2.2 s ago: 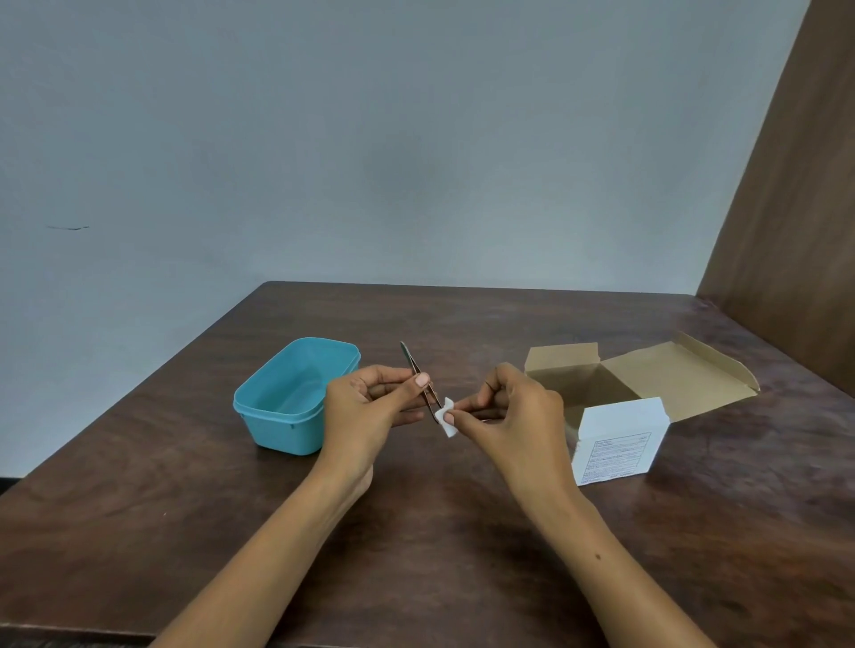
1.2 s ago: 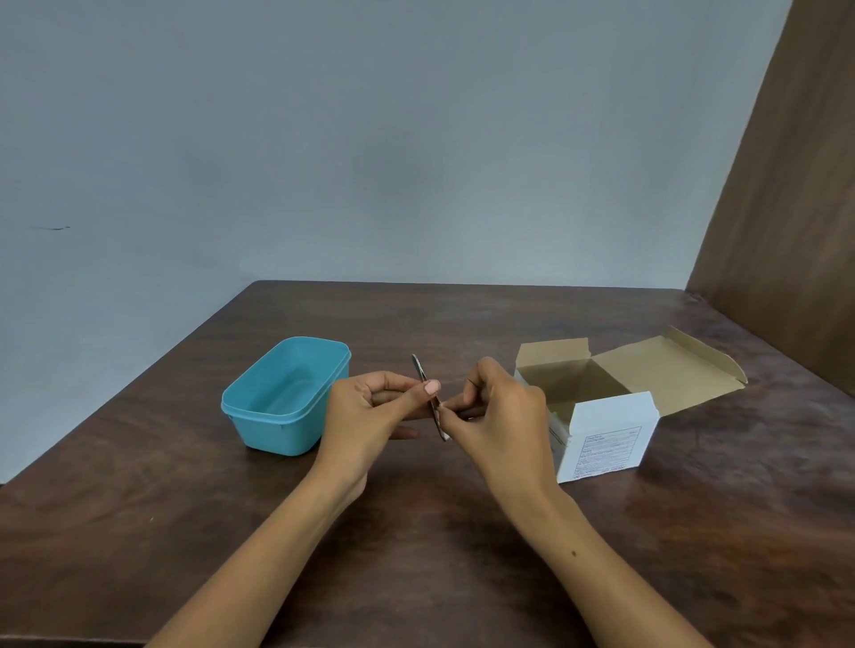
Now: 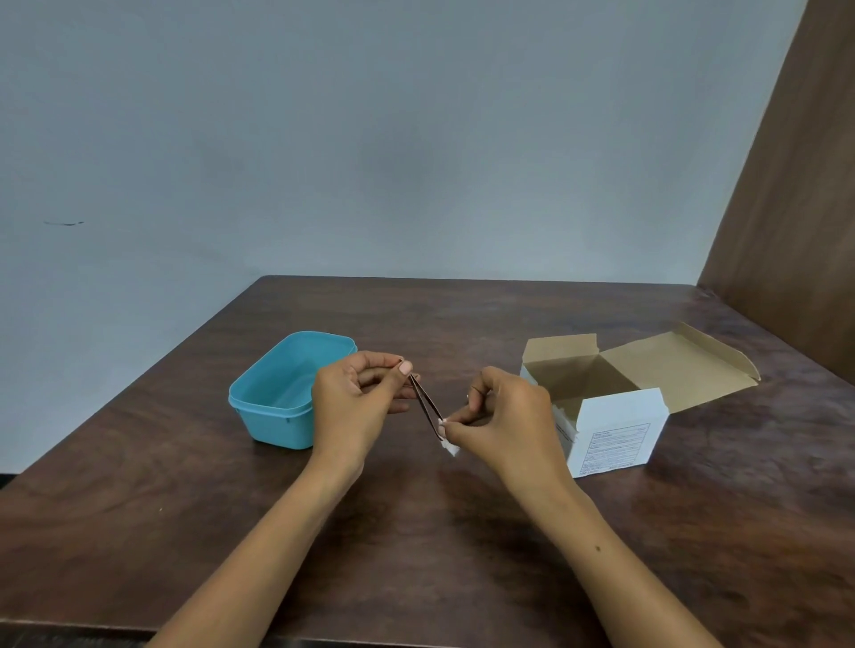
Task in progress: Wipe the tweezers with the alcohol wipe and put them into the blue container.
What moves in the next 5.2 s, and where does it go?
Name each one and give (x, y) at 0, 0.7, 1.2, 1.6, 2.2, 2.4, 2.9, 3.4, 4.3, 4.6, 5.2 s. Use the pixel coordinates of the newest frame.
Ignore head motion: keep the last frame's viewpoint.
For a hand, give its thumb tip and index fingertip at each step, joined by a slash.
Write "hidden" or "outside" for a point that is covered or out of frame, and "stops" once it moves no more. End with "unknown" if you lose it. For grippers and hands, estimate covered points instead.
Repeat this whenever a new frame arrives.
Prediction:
metal tweezers: (423, 399) (434, 407) (452, 380) (451, 378) (444, 375) (449, 384) (448, 387) (446, 388) (421, 360) (335, 334) (318, 369)
white alcohol wipe: (448, 442) (439, 415) (451, 389) (455, 379) (456, 370) (469, 368) (469, 370) (469, 370) (447, 387) (423, 403) (434, 399)
left hand: (406, 363)/(403, 360) (437, 382)/(440, 368) (449, 398)/(455, 370) (448, 398)/(453, 384) (431, 390)/(449, 383) (439, 399)/(452, 388) (433, 401)/(449, 385) (430, 400)/(446, 384) (407, 374)/(422, 366) (322, 342)/(330, 338) (306, 363)/(307, 381)
right hand: (453, 426)/(476, 415) (435, 400)/(484, 386) (451, 375)/(492, 368) (456, 368)/(495, 361) (461, 356)/(485, 357) (474, 354)/(495, 359) (475, 358)/(494, 368) (479, 359)/(493, 370) (458, 376)/(469, 384) (441, 393)/(438, 397) (449, 387)/(451, 394)

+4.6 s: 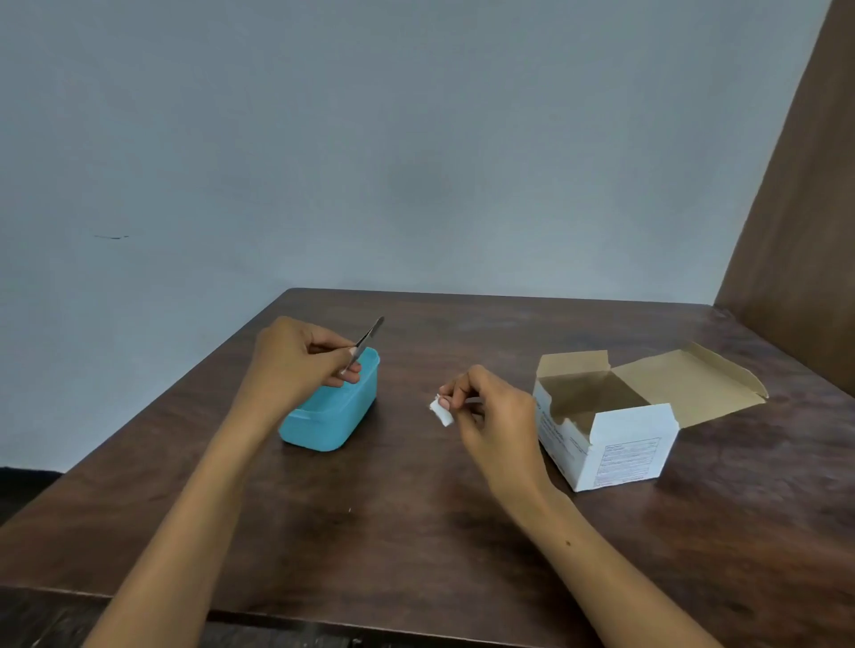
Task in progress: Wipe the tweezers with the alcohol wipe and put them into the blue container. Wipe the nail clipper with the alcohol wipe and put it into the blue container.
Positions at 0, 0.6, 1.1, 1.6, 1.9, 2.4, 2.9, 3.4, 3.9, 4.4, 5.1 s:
metal tweezers: (362, 345) (344, 378) hidden hidden hidden hidden hidden hidden hidden hidden hidden
white alcohol wipe: (442, 412) (453, 408) (476, 394) (496, 386) (494, 391) (490, 396) (482, 396) (487, 392) (481, 390) (475, 391) (470, 388)
silver nail clipper: (492, 420) (492, 420) (492, 420) (492, 420) (494, 424) (461, 434) (457, 404) (455, 390) (452, 389) (457, 395) (456, 396)
left hand: (350, 352)/(357, 348) (333, 372)/(334, 388) (389, 344)/(387, 359) (466, 417)/(494, 395) (475, 419)/(504, 398) (453, 429)/(465, 421) (455, 412)/(453, 407) (456, 402)/(450, 390) (454, 400)/(449, 390) (467, 404)/(464, 392) (470, 414)/(442, 388)
right hand: (459, 403)/(457, 406) (467, 397)/(469, 403) (493, 387)/(493, 391) (513, 380)/(509, 380) (512, 382)/(505, 381) (507, 387)/(502, 389) (498, 391)/(491, 387) (504, 388)/(485, 378) (484, 384)/(483, 366) (479, 370)/(483, 377) (463, 380)/(482, 382)

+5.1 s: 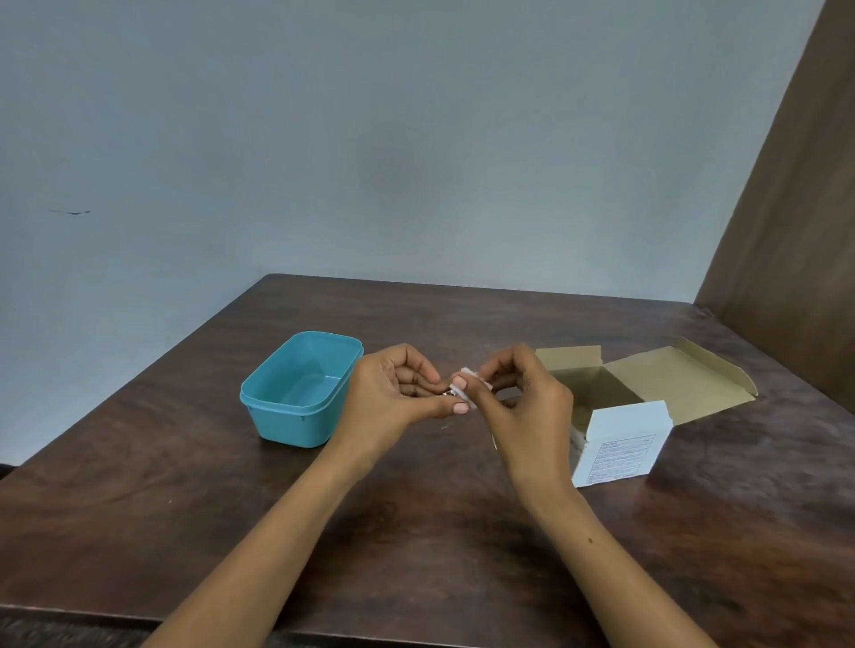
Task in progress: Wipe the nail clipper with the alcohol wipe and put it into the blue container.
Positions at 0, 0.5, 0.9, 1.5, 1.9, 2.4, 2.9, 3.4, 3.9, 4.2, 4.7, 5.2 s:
white alcohol wipe: (465, 382) (453, 380) (450, 382) (446, 387) (447, 388) (448, 387) (460, 391) (467, 372) (455, 387) (444, 394) (443, 389) (453, 385)
silver nail clipper: (456, 391) (444, 380) (443, 381) hidden hidden hidden (438, 372) (443, 376) (450, 390) (436, 385) (444, 401) (451, 399)
left hand: (464, 409)/(435, 382) (452, 389)/(437, 369) (449, 391)/(450, 370) (443, 378)/(445, 362) (445, 381)/(449, 367) (440, 377)/(443, 360) (424, 360)/(426, 343) (427, 365)/(437, 351) (437, 379)/(444, 368) (429, 378)/(436, 365) (439, 386)/(447, 372) (444, 383)/(451, 369)
right hand: (457, 374)/(478, 376) (453, 387)/(447, 369) (455, 386)/(456, 382) (445, 387)/(455, 389) (446, 387)/(454, 389) (447, 387)/(455, 387) (460, 388)/(468, 392) (473, 372)/(472, 370) (458, 385)/(455, 377) (451, 396)/(443, 385) (452, 388)/(451, 381) (455, 377)/(458, 374)

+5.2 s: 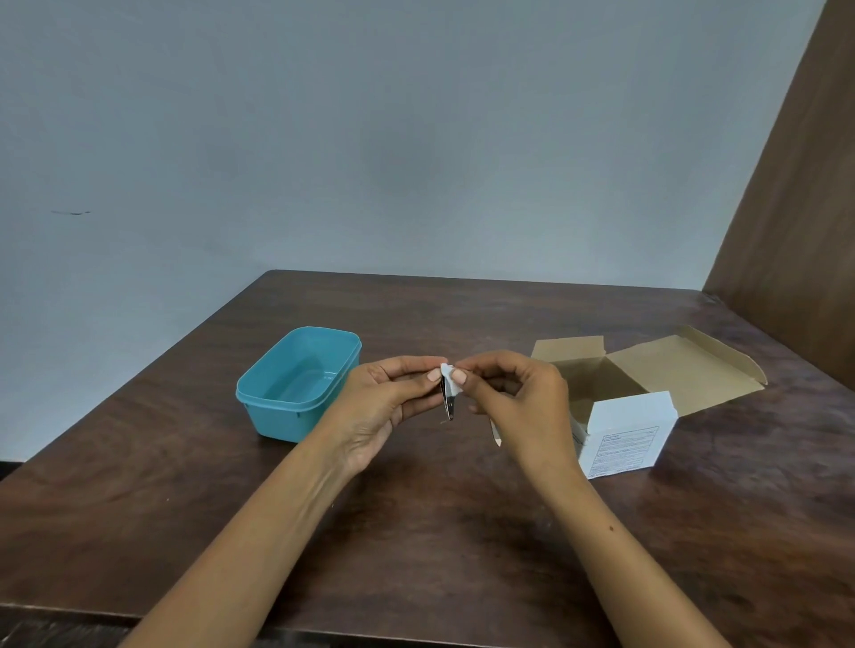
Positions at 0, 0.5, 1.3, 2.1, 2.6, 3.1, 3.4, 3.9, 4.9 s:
white alcohol wipe: (450, 379) (452, 380) (452, 385) (452, 374) (463, 365) (460, 372) (468, 374) (463, 363) (469, 362)
silver nail clipper: (449, 394) (448, 392) (426, 363) (452, 394) (453, 387) (447, 377) (455, 379) (448, 373) (440, 370)
left hand: (441, 377)/(449, 363) (439, 376)/(448, 360) (415, 356)/(423, 339) (446, 374)/(439, 347) (462, 395)/(457, 377) (452, 390)/(452, 363) (458, 393)/(458, 367) (446, 370)/(458, 359) (437, 362)/(452, 358)
right hand: (452, 371)/(454, 368) (449, 373)/(458, 374) (455, 380)/(461, 378) (458, 371)/(461, 367) (466, 365)/(463, 361) (461, 369)/(459, 366) (464, 374)/(458, 372) (468, 360)/(467, 355) (475, 357)/(479, 358)

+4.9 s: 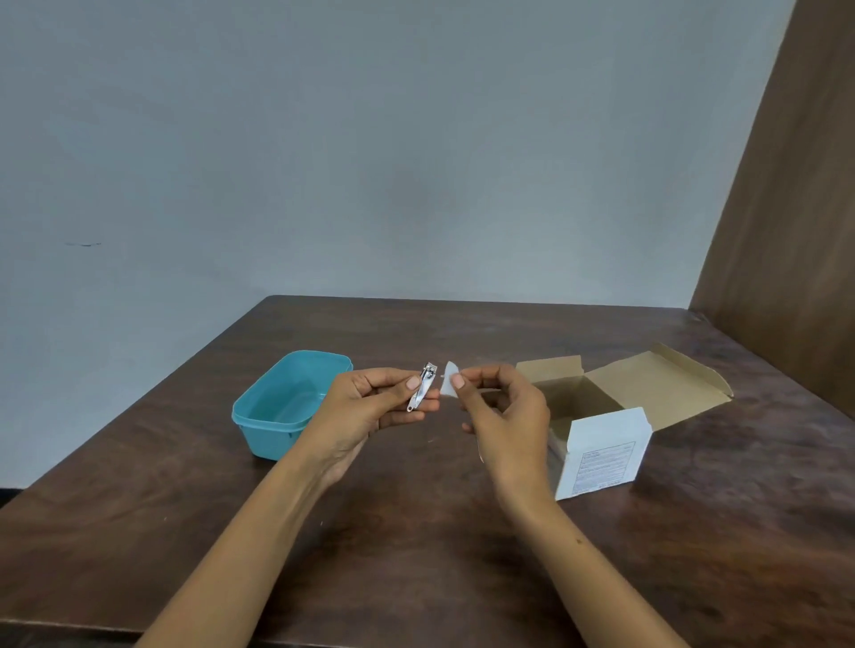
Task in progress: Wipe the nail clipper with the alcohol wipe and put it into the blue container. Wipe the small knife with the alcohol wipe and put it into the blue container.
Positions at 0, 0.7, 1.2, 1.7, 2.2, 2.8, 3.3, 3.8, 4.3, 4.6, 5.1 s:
white alcohol wipe: (450, 379) (413, 405) (429, 398) (455, 381) (470, 374) (459, 386) (459, 383) (463, 372) (436, 389) (443, 380) (442, 379)
silver nail clipper: (422, 387) (317, 369) (321, 388) hidden hidden hidden hidden hidden hidden hidden hidden
small knife with blue handle: (466, 432) (466, 432) (466, 432) (466, 432) (466, 432) (429, 453) (422, 399) (412, 384) (417, 381) stops
left hand: (419, 380)/(434, 376) (315, 370)/(312, 368) (319, 379)/(318, 379) (371, 359)/(373, 367) (457, 434)/(495, 416) (434, 443)/(441, 440) (436, 411)/(432, 399) (431, 403)/(434, 387) (436, 400)/(428, 386) (434, 396)/(433, 382) (432, 391)/(432, 377)
right hand: (456, 375)/(459, 376) (421, 403)/(423, 402) (437, 398)/(440, 400) (464, 381)/(466, 382) (481, 372)/(482, 372) (467, 386)/(469, 382) (465, 384)/(468, 380) (473, 378)/(471, 363) (444, 401)/(437, 386) (453, 391)/(445, 378) (455, 392)/(444, 375)

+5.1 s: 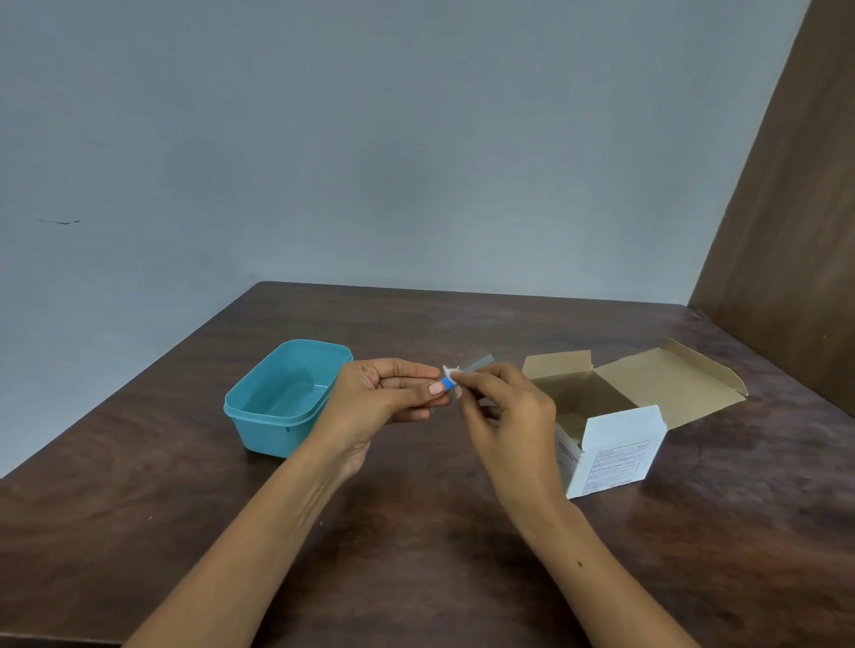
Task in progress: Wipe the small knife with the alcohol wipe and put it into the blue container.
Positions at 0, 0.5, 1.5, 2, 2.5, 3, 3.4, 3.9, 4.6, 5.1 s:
white alcohol wipe: (450, 374) (451, 373) (444, 379) (441, 386) (467, 375) (476, 377) (454, 388) (466, 373) (487, 370) (487, 364)
small knife with blue handle: (458, 378) (460, 383) (466, 375) (469, 381) (479, 380) (475, 380) (469, 378) (468, 381) (480, 379) (473, 367)
left hand: (442, 386)/(440, 372) (442, 386)/(441, 372) (440, 384)/(441, 372) (437, 394)/(439, 378) (439, 392)/(440, 376) (430, 393)/(429, 380) (428, 390)/(428, 379) (429, 391)/(428, 379) (430, 387)/(432, 376) (414, 376)/(422, 366)
right hand: (464, 388)/(453, 371) (464, 390)/(453, 370) (452, 395)/(442, 375) (451, 401)/(440, 382) (475, 386)/(468, 366) (489, 384)/(480, 367) (466, 394)/(463, 378) (470, 385)/(466, 372) (494, 386)/(492, 379) (492, 379)/(484, 349)

